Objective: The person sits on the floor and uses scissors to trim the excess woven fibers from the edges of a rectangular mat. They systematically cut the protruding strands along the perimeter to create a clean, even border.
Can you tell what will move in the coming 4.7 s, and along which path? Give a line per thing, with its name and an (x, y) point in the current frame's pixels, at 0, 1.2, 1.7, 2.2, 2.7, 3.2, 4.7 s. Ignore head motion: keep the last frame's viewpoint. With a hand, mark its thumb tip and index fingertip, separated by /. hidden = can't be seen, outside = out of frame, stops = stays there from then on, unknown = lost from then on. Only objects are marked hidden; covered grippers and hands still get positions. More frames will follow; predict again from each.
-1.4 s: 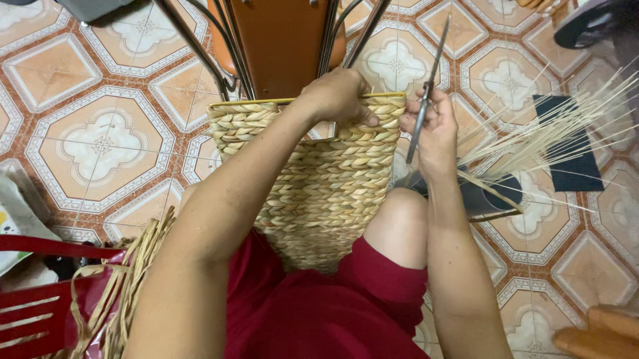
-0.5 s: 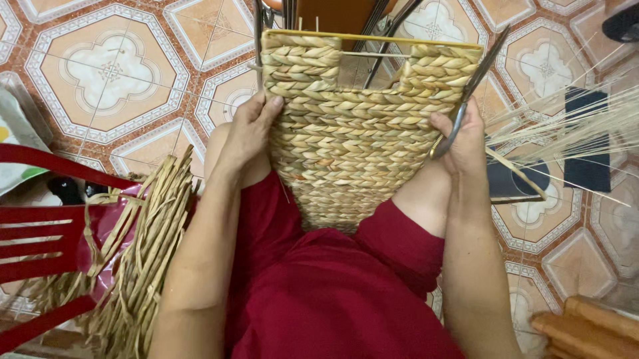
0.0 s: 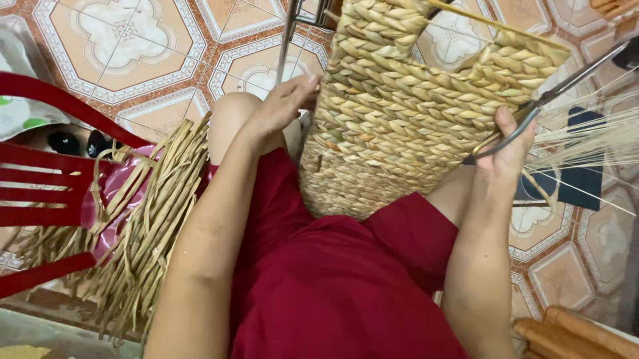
rectangular woven mat: (404, 115) (391, 142) (364, 163) (350, 168) (353, 157) stops
metal scissors: (539, 103) (545, 233) (485, 255) (364, 191) (317, 160) (308, 155) (366, 180)
left hand: (314, 77)/(330, 79) (415, 47)/(394, 55) (285, 108)/(289, 101) (289, 122)/(280, 119) (288, 118)/(279, 118) (285, 109)/(277, 111) (250, 154)/(248, 146)
right hand: (498, 111)/(523, 82) (507, 218)/(525, 210) (474, 240)/(478, 235) (358, 218)/(345, 188) (334, 162)/(302, 174) (323, 160)/(293, 176) (357, 206)/(367, 170)

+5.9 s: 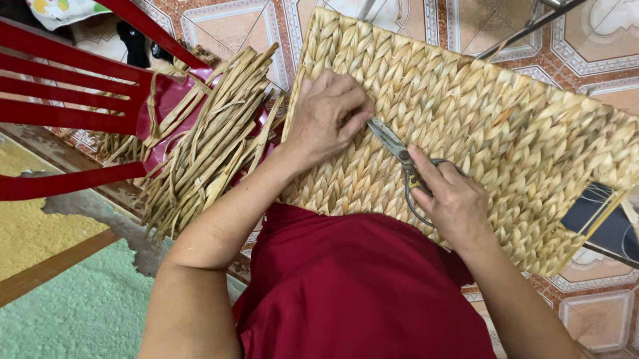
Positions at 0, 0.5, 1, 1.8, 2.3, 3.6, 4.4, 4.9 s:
rectangular woven mat: (449, 142) (453, 147) (455, 149) (448, 140) (464, 142) (476, 142) (455, 150) (461, 157)
metal scissors: (404, 157) (422, 169) (561, 224) (549, 212) (530, 215) (507, 198) (506, 192) (495, 189)
left hand: (372, 115)/(365, 113) (302, 41)/(299, 47) (307, 90)/(312, 100) (317, 59)/(319, 47) (393, 155)/(401, 147) (401, 209)/(416, 176) (490, 137)/(489, 130) (515, 122)/(508, 118)
right hand: (412, 193)/(411, 148) (429, 202)/(439, 163) (529, 230)/(567, 224) (521, 217)/(556, 212) (504, 223)/(545, 209) (488, 226)/(523, 201) (489, 224)/(520, 193) (487, 215)/(512, 188)

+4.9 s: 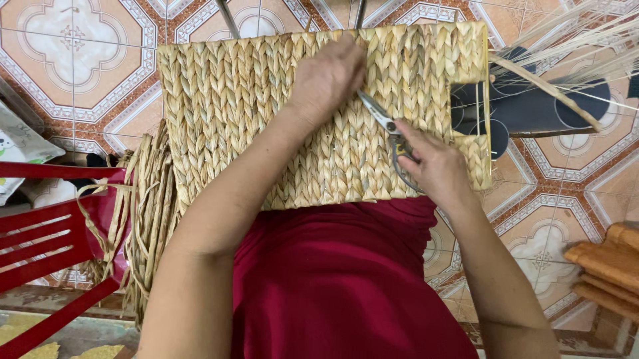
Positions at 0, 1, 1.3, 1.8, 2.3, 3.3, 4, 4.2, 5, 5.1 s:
rectangular woven mat: (334, 120) (285, 42) (300, 100) (310, 135) (311, 136) (312, 138) (310, 132) (311, 130) (303, 129) (303, 130)
metal scissors: (390, 127) (593, 183) (545, 152) (480, 124) (466, 107) (481, 103) (463, 73) (466, 74) (465, 82) (463, 83)
short straw fiber strands: hidden hidden hidden (409, 90) (419, 62) (382, 26) (406, 52) (423, 29) (447, 19) (447, 15)
left hand: (362, 61)/(353, 61) (232, 13)/outside (259, 23)/(269, 14) (356, 62)/(350, 62) (407, 57)/(398, 60) outside (441, 54)/(436, 54) (432, 21)/(425, 35) (440, 24)/(435, 16) (436, 25)/(432, 15)
right hand: (401, 152)/(401, 118) (577, 182)/(603, 166) (520, 166)/(555, 146) (474, 161)/(496, 122) (466, 144)/(480, 101) (468, 137)/(490, 97) (459, 116)/(476, 70) (458, 114)/(480, 72) (453, 120)/(475, 82) (450, 119)/(471, 82)

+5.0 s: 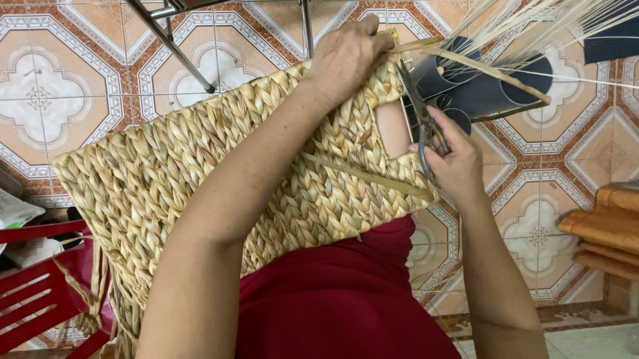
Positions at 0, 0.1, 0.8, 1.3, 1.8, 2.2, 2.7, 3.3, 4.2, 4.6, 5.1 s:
metal scissors: (420, 110) (418, 111) (419, 111) (419, 110) (416, 113) (436, 145) (430, 145) (426, 142) (425, 133) (414, 120) (435, 151)
short straw fiber strands: (394, 50) (394, 45) (394, 48) (397, 63) (397, 34) (337, 49) (394, 75) (385, 76) (376, 66) (387, 65) (333, 79)
left hand: (388, 56)/(382, 48) (385, 56)/(380, 47) (391, 49)/(380, 48) (391, 62)/(381, 56) (393, 44)/(386, 47) (345, 56)/(339, 59) (383, 88)/(383, 86) (379, 85)/(375, 87) (379, 90)/(366, 88) (382, 89)/(376, 84) (349, 81)/(349, 87)
right hand: (413, 147)/(430, 109) (410, 147)/(425, 110) (417, 148)/(431, 108) (415, 149)/(431, 108) (417, 145)/(428, 108) (432, 173)/(449, 137) (422, 179)/(440, 143) (419, 178)/(437, 141) (425, 169)/(436, 129) (418, 161)/(426, 118) (426, 185)/(441, 144)

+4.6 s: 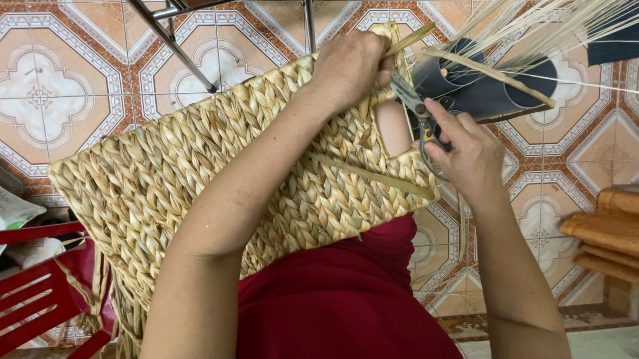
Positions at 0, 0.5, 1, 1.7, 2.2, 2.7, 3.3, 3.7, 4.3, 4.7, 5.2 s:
metal scissors: (418, 107) (439, 138) (427, 160) (404, 160) (420, 176) (440, 185) (457, 217) (449, 211) (476, 197) (461, 183) (497, 202)
short straw fiber strands: (391, 50) (335, 64) (377, 118) (353, 99) (364, 139) (366, 120) (413, 179) (430, 182) (87, 139) (16, 199) hidden
long straw fiber strand: (369, 175) (369, 175) (369, 175) (369, 175) (369, 175) (369, 175) (360, 167) (372, 173) (122, 212) (65, 226) hidden
left hand: (385, 75)/(380, 70) (351, 66)/(352, 72) (374, 144)/(359, 138) (370, 111)/(369, 119) (363, 138)/(364, 138) (376, 133)/(368, 136) (404, 166)/(406, 161) (427, 171)/(425, 168) (80, 136)/(90, 119) (8, 193)/(24, 186) (53, 198)/(27, 188)
right hand: (422, 149)/(430, 104) (430, 174)/(446, 131) (423, 198)/(434, 153) (414, 195)/(412, 152) (423, 211)/(426, 169) (432, 208)/(443, 167) (457, 243)/(464, 209) (442, 238)/(456, 204) (462, 217)/(483, 191) (445, 203)/(463, 181) (476, 207)/(488, 200)

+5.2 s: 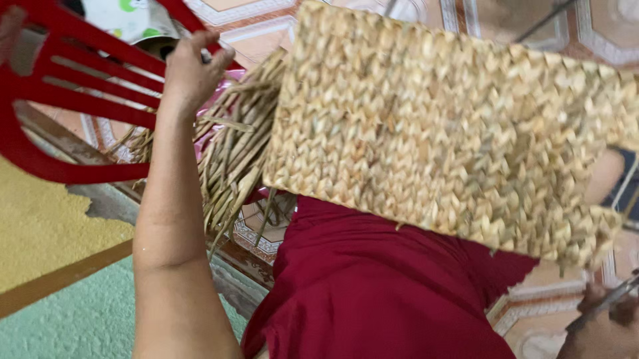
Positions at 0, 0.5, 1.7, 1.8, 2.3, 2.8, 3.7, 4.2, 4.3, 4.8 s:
rectangular woven mat: (444, 135) (444, 135) (444, 135) (444, 135) (421, 151) (424, 140) (422, 150) (427, 145) (431, 143) (435, 141)
metal scissors: (611, 299) (614, 298) (583, 301) (575, 302) (533, 305) (555, 303) (600, 169) (583, 197) (579, 197) (547, 196)
left hand: (232, 56)/(217, 36) (559, 178)/(575, 174) (570, 232)/(572, 245) (559, 256)/(581, 259) (538, 257)/(543, 257) (589, 264)/(586, 263) (535, 106)/(541, 108) (533, 149)/(526, 138) (536, 151)/(528, 143) (566, 92)/(567, 100)
right hand: (582, 292)/(599, 292) (576, 313)/(636, 302) (551, 312)/(599, 299) (541, 313)/(592, 304) (511, 316)/(549, 303) (540, 317)/(572, 297) (584, 213)/(623, 169) (581, 233)/(606, 191) (571, 234)/(596, 192) (551, 232)/(562, 194)

